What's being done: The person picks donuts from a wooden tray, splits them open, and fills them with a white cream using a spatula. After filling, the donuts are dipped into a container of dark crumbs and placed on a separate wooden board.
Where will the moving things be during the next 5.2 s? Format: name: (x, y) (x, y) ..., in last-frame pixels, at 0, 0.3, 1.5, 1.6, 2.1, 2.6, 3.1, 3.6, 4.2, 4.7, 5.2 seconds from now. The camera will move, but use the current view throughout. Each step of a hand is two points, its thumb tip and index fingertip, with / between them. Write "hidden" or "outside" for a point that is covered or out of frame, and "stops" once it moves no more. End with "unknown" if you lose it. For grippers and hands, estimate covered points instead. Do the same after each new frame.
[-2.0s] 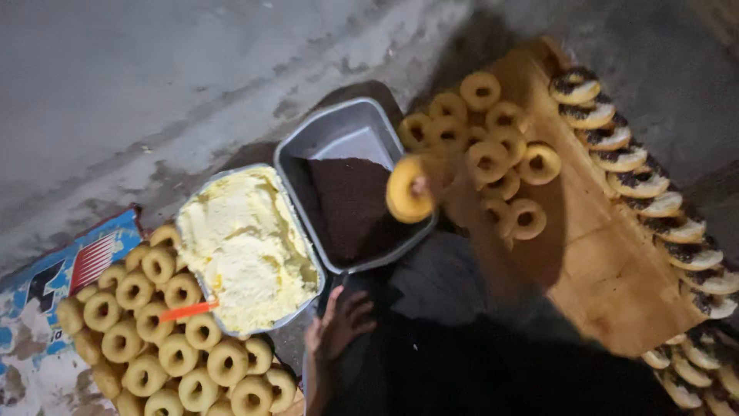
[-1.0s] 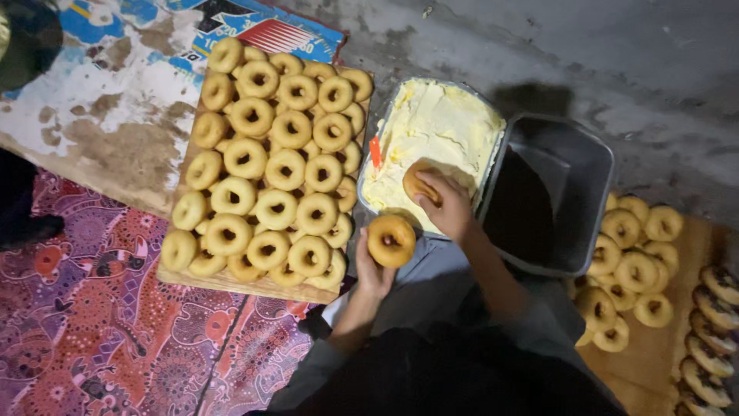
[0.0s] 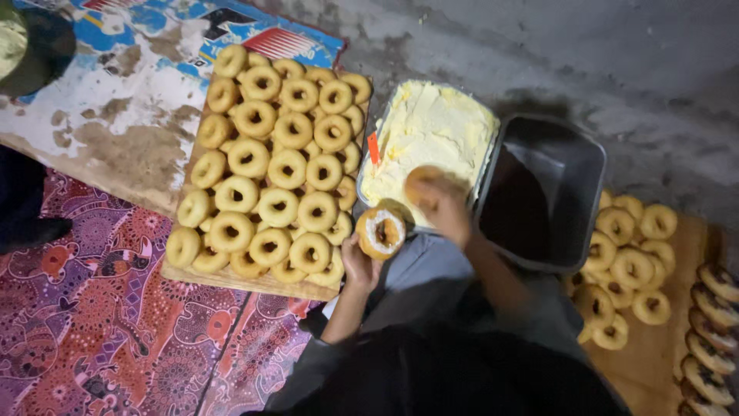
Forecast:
ring donut: (427, 187) (415, 213) (436, 253) (422, 250) (441, 256) (482, 223) (512, 231) (647, 305) (713, 255) stops
ring donut: (381, 233) (380, 242) (395, 249) (394, 252) (399, 245) (409, 251) (435, 287) (421, 260) (440, 262) (521, 224) (525, 248)
left hand: (354, 233)/(372, 218) (363, 240)/(377, 224) (368, 247)/(390, 237) (380, 250)/(399, 240) (381, 249)/(399, 236) (389, 242)/(411, 238) (421, 267)/(439, 272) (408, 246)/(424, 245) (422, 250)/(440, 251) (437, 279)/(449, 285) (457, 282)/(463, 286)
right hand: (412, 208)/(411, 187) (402, 244)/(400, 218) (431, 268)/(440, 251) (428, 266)/(437, 248) (435, 278)/(441, 256) (481, 238)/(483, 216) (519, 238)/(517, 227) (648, 321)/(662, 314) (699, 274)/(710, 268) (503, 228)/(500, 222) (548, 250)/(533, 237)

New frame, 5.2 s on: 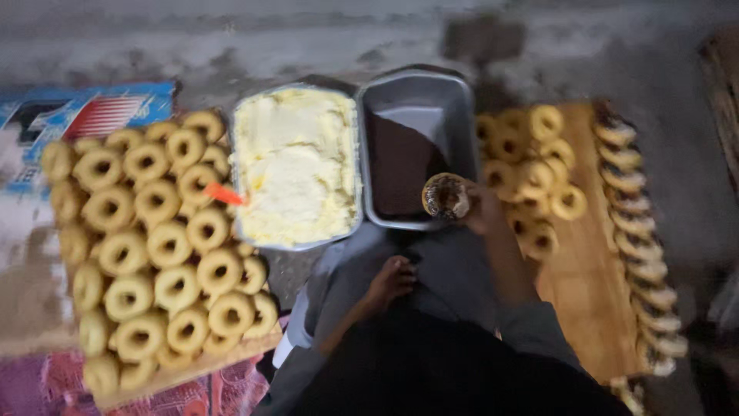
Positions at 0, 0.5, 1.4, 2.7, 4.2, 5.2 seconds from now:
ring donut: (447, 196) (536, 203) (633, 139) (596, 124) hidden (606, 114)
ring donut: (533, 179) (533, 179) (533, 179) (533, 179) (300, 184) (293, 208)
ring donut: (554, 173) (554, 173) (554, 173) (554, 173) (306, 279) (292, 262)
left hand: (402, 256)/(411, 256) (487, 274)/(480, 268) (497, 295)/(490, 287) (482, 291)/(487, 276) (284, 272)/(308, 253) (266, 257)/(290, 237)
right hand: (466, 190)/(450, 183) (559, 211)/(550, 200) (601, 172)/(640, 131) (574, 134)/(629, 98) (319, 217)/(306, 203) (311, 233)/(297, 218)

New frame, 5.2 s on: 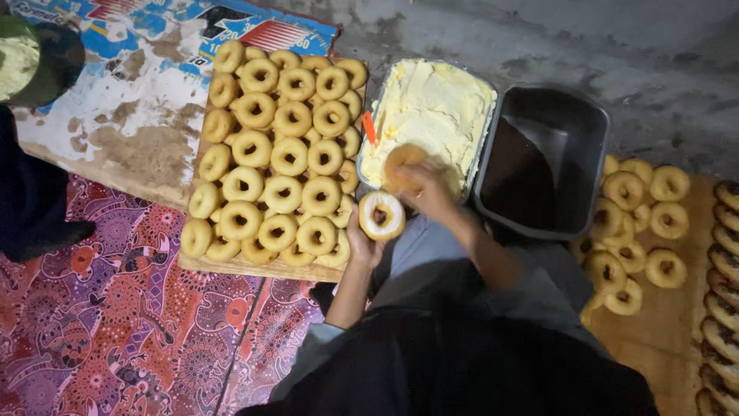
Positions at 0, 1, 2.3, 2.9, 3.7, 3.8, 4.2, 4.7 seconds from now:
ring donut: (406, 168) (449, 217) (526, 169) (537, 240) outside outside outside outside
ring donut: (381, 216) (397, 228) (441, 248) (443, 252) (423, 229) stops
left hand: (351, 206)/(377, 198) (379, 209)/(403, 209) (416, 235)/(440, 235) (427, 250)/(435, 249) (398, 207)/(417, 211) stops
right hand: (401, 200)/(396, 181) (435, 248)/(424, 217) (506, 184)/(509, 167) (560, 256)/(552, 238) outside outside outside (618, 400)/outside

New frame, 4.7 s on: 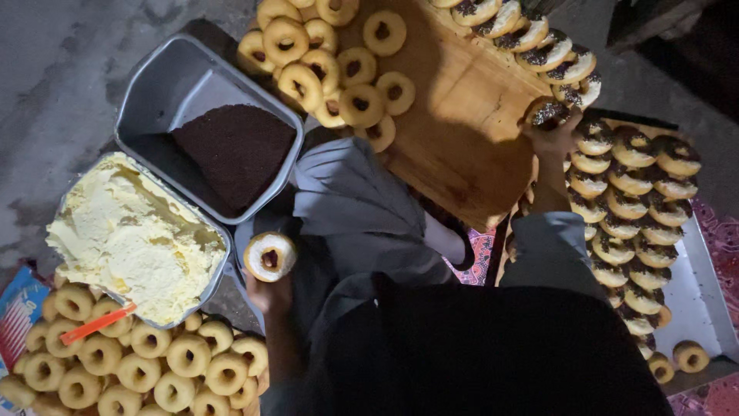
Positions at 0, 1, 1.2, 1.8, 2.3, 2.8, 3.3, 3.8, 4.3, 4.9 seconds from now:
ring donut: (269, 257) (230, 160) (241, 153) (522, 100) (532, 105) stops
ring donut: (385, 32) (385, 32) (385, 32) (385, 32) (385, 32) (377, 16) (291, 59) (241, 288) (144, 286) (154, 319)
ring donut: (337, 7) (337, 7) (337, 7) (337, 7) (337, 7) (337, 7) (303, 90) (249, 293) (223, 302) (222, 307)
left hand: (244, 268)/(260, 245) (298, 240)/(311, 222) (292, 246)/(304, 228) (245, 265)/(267, 241) (242, 267)/(265, 242) (251, 270)/(272, 245) (271, 255)/(279, 226) (255, 274)/(260, 254) (236, 295)/(235, 270) (234, 298)/(233, 273)
right hand: (516, 115)/(586, 90) (269, 149)/(265, 136) (289, 130)/(286, 125) (557, 101)/(568, 92) (519, 136)/(563, 85) (385, 19)/outside (328, 90)/(330, 76) (290, 253)/(273, 243) (220, 240)/(195, 246) (229, 257)/(206, 268)

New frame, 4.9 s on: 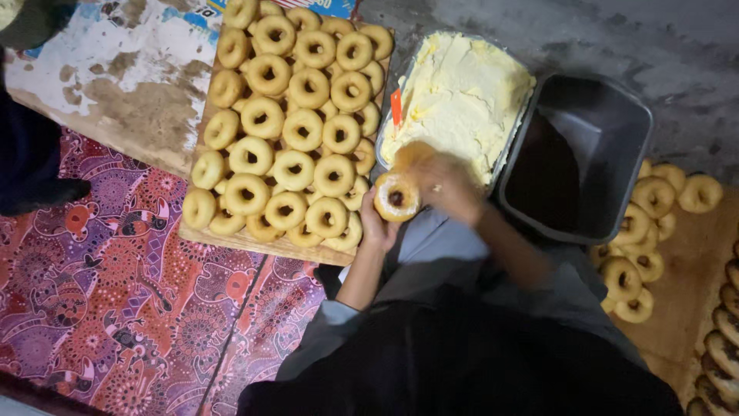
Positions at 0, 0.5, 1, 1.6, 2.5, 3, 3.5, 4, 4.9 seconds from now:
ring donut: (417, 161) (441, 155) (458, 140) (433, 198) (557, 208) (660, 394) (672, 412) stops
ring donut: (396, 198) (404, 199) (391, 206) (400, 207) (451, 235) (502, 237) (528, 222) (547, 208) (652, 380)
left hand: (370, 188)/(392, 180) (373, 187)/(401, 181) (357, 196)/(381, 188) (367, 195)/(393, 187) (410, 223)/(431, 224) (439, 209)/(462, 216) (446, 223)/(459, 232) (401, 216)/(420, 219) (400, 195)/(416, 209)
right hand: (428, 183)/(416, 166) (432, 184)/(423, 168) (431, 179)/(421, 161) (421, 222)/(420, 199) (557, 220)/(551, 209) (654, 411)/(665, 415) (509, 229)/(509, 216) (543, 206)/(536, 200) (624, 411)/outside

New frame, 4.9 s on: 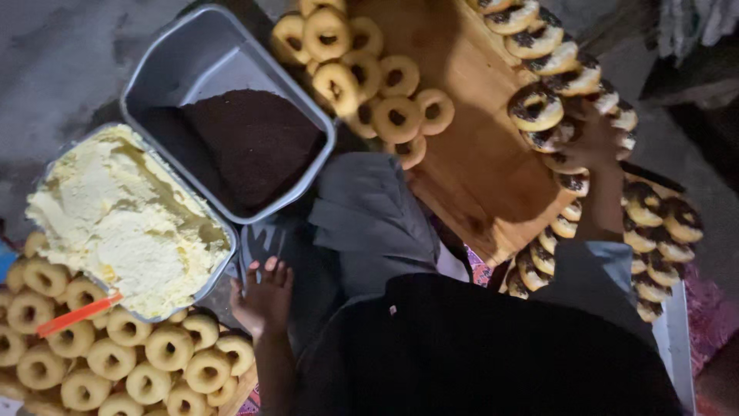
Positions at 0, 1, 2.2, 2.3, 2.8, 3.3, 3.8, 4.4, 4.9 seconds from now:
ring donut: (396, 119) (384, 108) (125, 275) (121, 275) (122, 273) (165, 319) (173, 312) (185, 307) (245, 169)
ring donut: (335, 88) (335, 88) (237, 290) (230, 291) (237, 282) (231, 284) (241, 287) (244, 273) (303, 234)
left hand: (230, 277)/(255, 263) (251, 287)/(274, 273) (229, 310)/(235, 276) (223, 309)/(230, 276) (224, 303)/(227, 271) (222, 301)/(222, 268) (215, 300)/(224, 265) (227, 296)/(235, 257) (274, 250)/(286, 220)
right hand: (558, 135)/(583, 110) (384, 101)/(416, 61) (205, 231)/(181, 231) (199, 223)/(174, 223) (211, 242)/(184, 242) (230, 259)/(204, 258) (257, 270)/(231, 270) (260, 257)/(238, 237) (280, 140)/(268, 127)

